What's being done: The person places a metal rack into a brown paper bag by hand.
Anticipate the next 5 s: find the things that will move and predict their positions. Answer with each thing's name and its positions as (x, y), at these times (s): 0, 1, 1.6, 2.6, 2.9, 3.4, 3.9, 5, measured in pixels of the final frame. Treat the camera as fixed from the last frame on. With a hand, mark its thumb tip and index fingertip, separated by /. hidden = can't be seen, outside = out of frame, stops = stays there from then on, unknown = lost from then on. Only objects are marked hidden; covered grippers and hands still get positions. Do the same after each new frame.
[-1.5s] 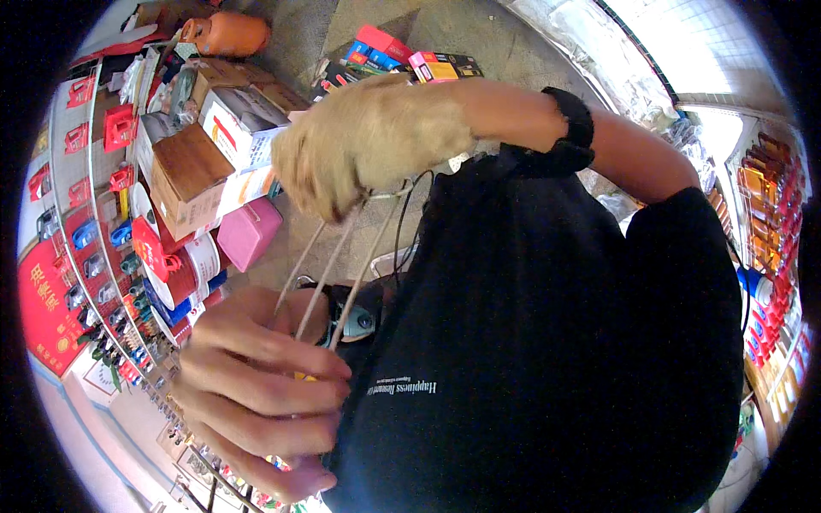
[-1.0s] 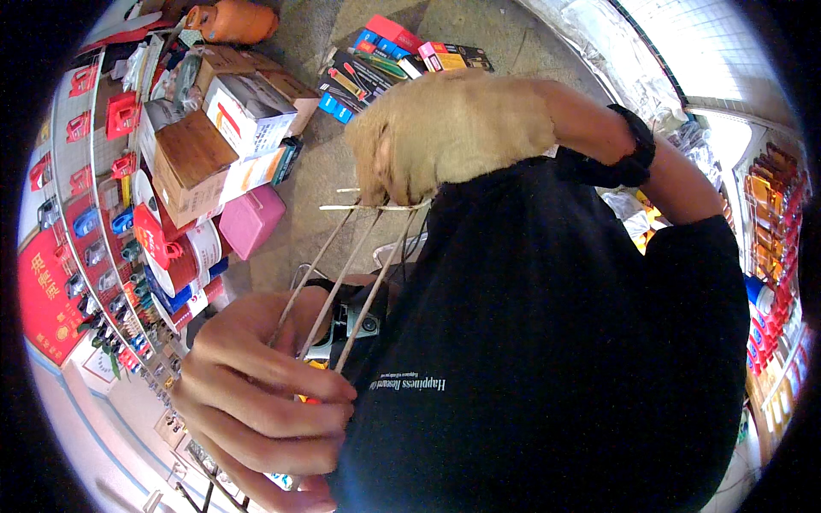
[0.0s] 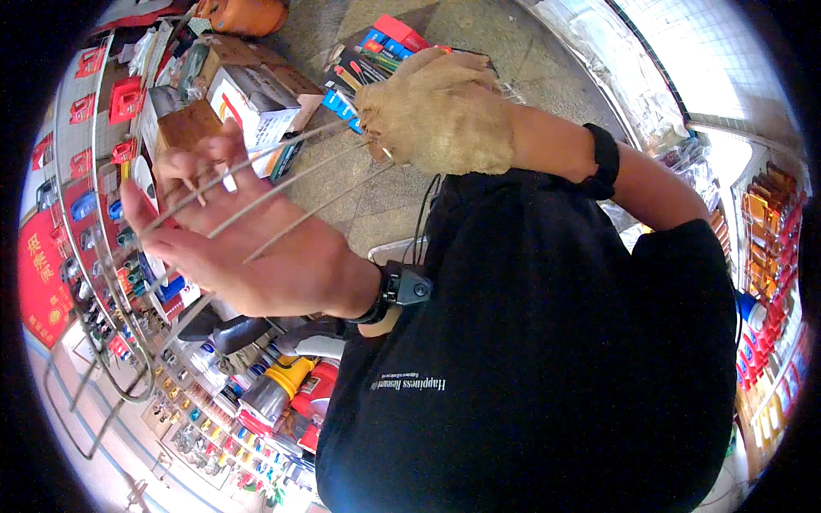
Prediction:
long metal wire rack: (257, 203) (256, 184) (244, 191) (217, 224) (284, 109) (469, 16) (479, 41) (500, 64)
brown cleaning cloth: (434, 113) (501, 81) (443, 91) (500, 61) (485, 13) (516, 21) (514, 43) (521, 53)
left hand: (140, 279)/(121, 191) (157, 204)/(125, 167) (192, 201)/(148, 178) (233, 186)/(240, 156) (326, 84)/(340, 61) (462, 44)/(441, 14) (505, 67)/(489, 26) (505, 92)/(490, 59)
right hand: (406, 138)/(398, 131) (460, 107)/(446, 94) (411, 116)/(396, 105) (479, 85)/(448, 78) (446, 30)/(414, 5) (468, 25)/outside (470, 29)/(462, 9) (492, 41)/(487, 32)

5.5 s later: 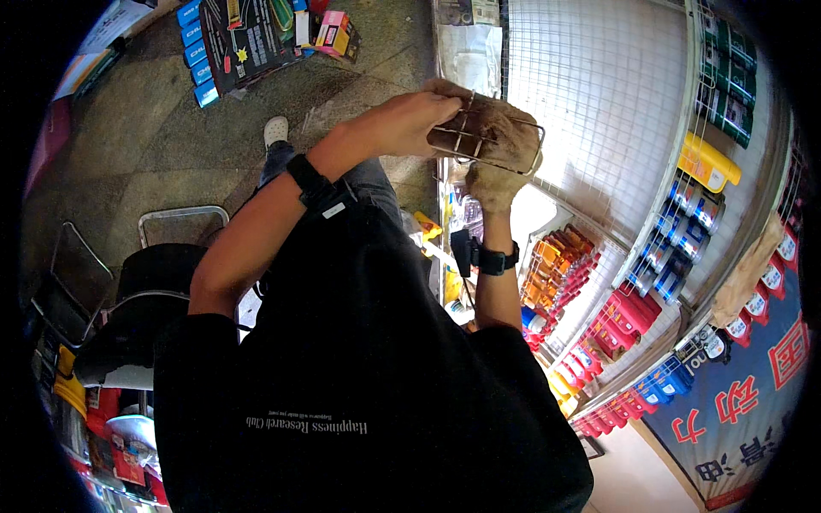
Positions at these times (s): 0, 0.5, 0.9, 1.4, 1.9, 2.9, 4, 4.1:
long metal wire rack: (464, 132) (469, 135) (472, 145) (471, 145) (473, 150) stops
brown cleaning cloth: (500, 147) (527, 154) (527, 161) (515, 170) (491, 148) (525, 181) (488, 189) (495, 189)
left hand: (444, 149)/(440, 119) (441, 142)/(447, 119) (441, 160)/(456, 129) (441, 159)/(448, 125) (437, 158)/(448, 130) (449, 168)/(460, 141) (463, 177)/(457, 133) (464, 179)/(456, 132)
right hand: (489, 128)/(492, 113) (509, 126)/(517, 106) (512, 140)/(515, 118) (508, 143)/(510, 124) (495, 150)/(496, 135) (503, 154)/(518, 140) (510, 185)/(517, 157) (549, 192)/(535, 166)

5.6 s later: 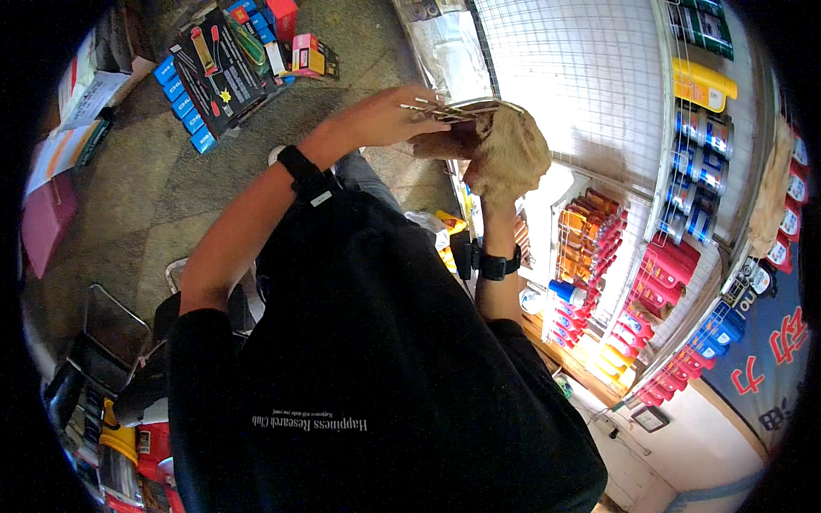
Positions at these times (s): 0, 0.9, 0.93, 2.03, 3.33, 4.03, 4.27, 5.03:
long metal wire rack: (443, 110) (427, 102) (428, 96) (380, 63) (384, 97) (400, 113) (417, 111) (418, 86)
brown cleaning cloth: (500, 147) (466, 139) (467, 139) (437, 133) (403, 99) (489, 155) (484, 161) (446, 139)
left hand: (433, 127)/(436, 113) (414, 122)/(427, 106) (410, 120)/(426, 103) (388, 84)/(395, 83) (448, 59)/(440, 39) (377, 20)/(375, 34) outside/(389, 19) (352, 52)/(355, 91)
right hand: (485, 125)/(501, 110) (468, 103)/(470, 97) (469, 103)/(471, 96) (433, 108)/(440, 90) (366, 101)/(367, 83) (477, 142)/(474, 141) (471, 149)/(471, 146) (428, 119)/(421, 129)

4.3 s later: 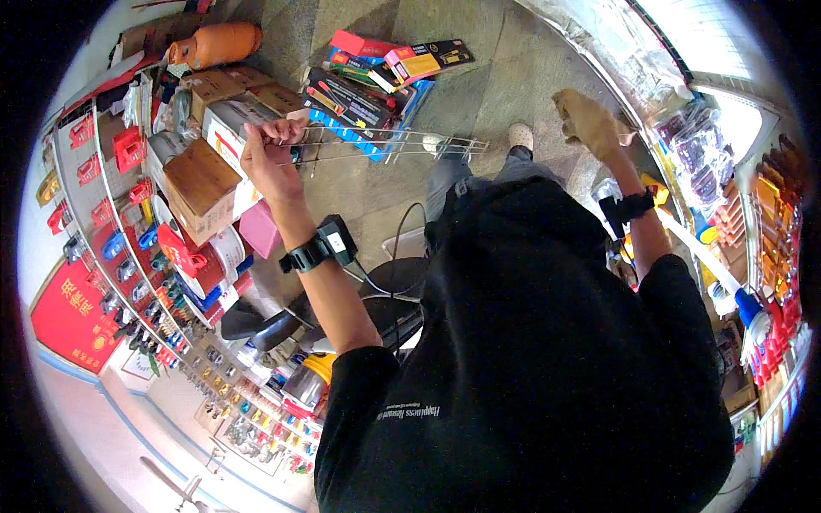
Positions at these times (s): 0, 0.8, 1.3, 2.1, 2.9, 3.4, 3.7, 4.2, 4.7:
long metal wire rack: (378, 142) (386, 110) (386, 115) (384, 107) (395, 99) (408, 103) (414, 108) (420, 100) (443, 92)
brown cleaning cloth: (588, 122) (505, 117) (392, 143) (415, 110) (418, 129) (443, 126) (493, 111) (518, 94) (508, 91)
left hand: (247, 132)/(271, 137) (270, 175)/(301, 178) (285, 176)/(321, 181) (272, 159)/(315, 168) (282, 165)/(326, 174) (293, 153)/(337, 160) (283, 155)/(322, 158) (404, 108)/(395, 98) (446, 103)/(438, 98)
right hand: (562, 112)/(563, 107) (463, 110)/(468, 119) (374, 144)/(368, 144) (388, 120)/(393, 115) (386, 154)/(373, 151) (414, 131)/(418, 124) (468, 102)/(479, 93) (560, 76)/(528, 47) (502, 93)/(478, 74)

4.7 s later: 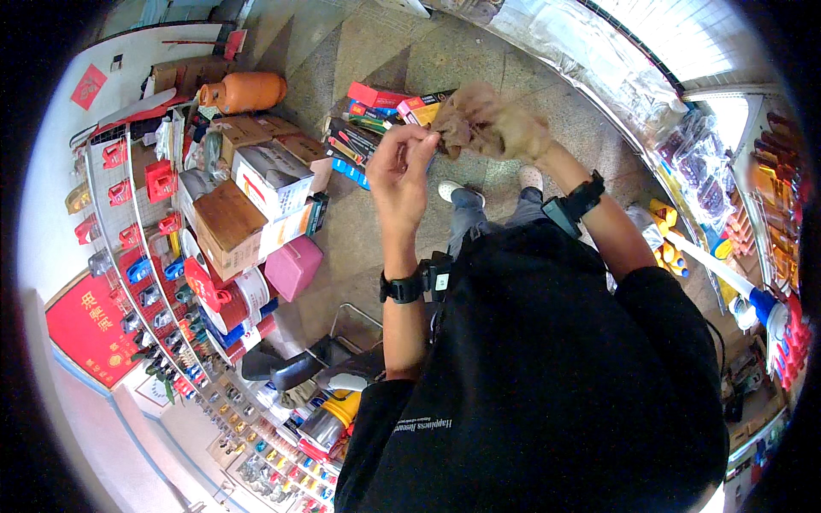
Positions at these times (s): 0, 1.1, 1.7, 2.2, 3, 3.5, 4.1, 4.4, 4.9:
long metal wire rack: (430, 131) (381, 132) (351, 101) (358, 94) (332, 95) (301, 109) (305, 110) (308, 104) (318, 101)
brown cleaning cloth: (488, 124) (435, 146) (378, 139) (393, 130) (385, 114) (409, 130) (339, 124) (348, 121) (370, 112)
left hand: (430, 139)/(422, 135) (295, 131)/(317, 129) (301, 74)/(319, 91) (287, 88)/(304, 87) (283, 76)/(300, 73) (257, 73)/(274, 71) (256, 89)/(277, 83) (261, 90)/(292, 77) (271, 85)/(300, 76)
right hand: (482, 127)/(460, 113) (429, 114)/(414, 114) (371, 107)/(355, 112) (375, 129)/(386, 122) (360, 110)/(365, 100) (392, 126)/(395, 110) (315, 119)/(321, 113) (325, 120)/(328, 111) (360, 114)/(359, 99)

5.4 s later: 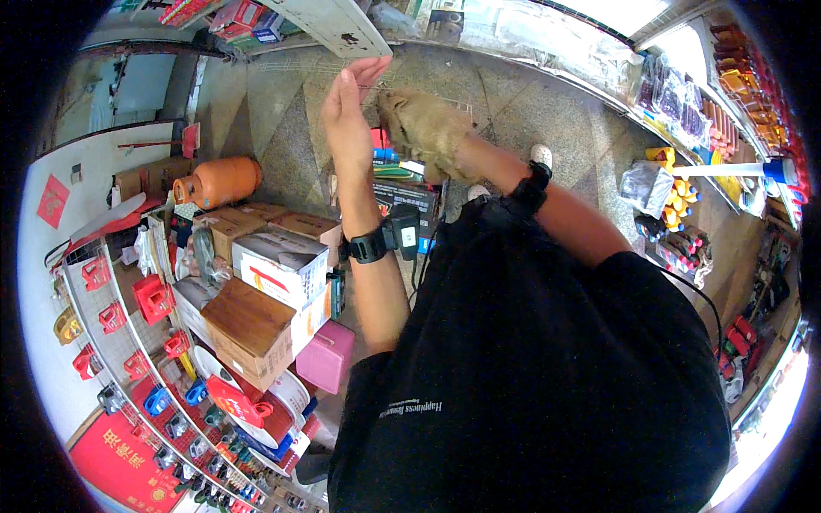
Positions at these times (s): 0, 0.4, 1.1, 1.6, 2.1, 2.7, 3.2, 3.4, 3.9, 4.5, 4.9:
long metal wire rack: (391, 105) (387, 108) (397, 101) (399, 102) (398, 124) (405, 130) (339, 154) (320, 185) (301, 243) (277, 179) (307, 164)
brown cleaning cloth: (426, 128) (410, 124) (412, 128) (436, 120) (583, 122) (599, 169) (589, 135) (514, 96) (396, 133) (374, 125) (380, 90)
left hand: (341, 72)/(374, 63) (341, 73)/(372, 62) (344, 67)/(375, 60) (332, 76)/(348, 65) (278, 141)/(282, 117) (355, 137)/(340, 131) (179, 252)/(180, 214) (145, 341)/(142, 288) (227, 493)/(185, 421) (244, 204)/(219, 145) (214, 235)/(257, 186)
right hand: (415, 139)/(405, 127) (379, 134)/(379, 131) (376, 110)/(381, 111) (410, 121)/(405, 101) (591, 95)/(576, 96) (624, 144)/(612, 143) (588, 109)/(576, 109) (501, 114)/(498, 99) (333, 126)/(334, 121) (320, 119)/(323, 106) (349, 77)/(350, 62)

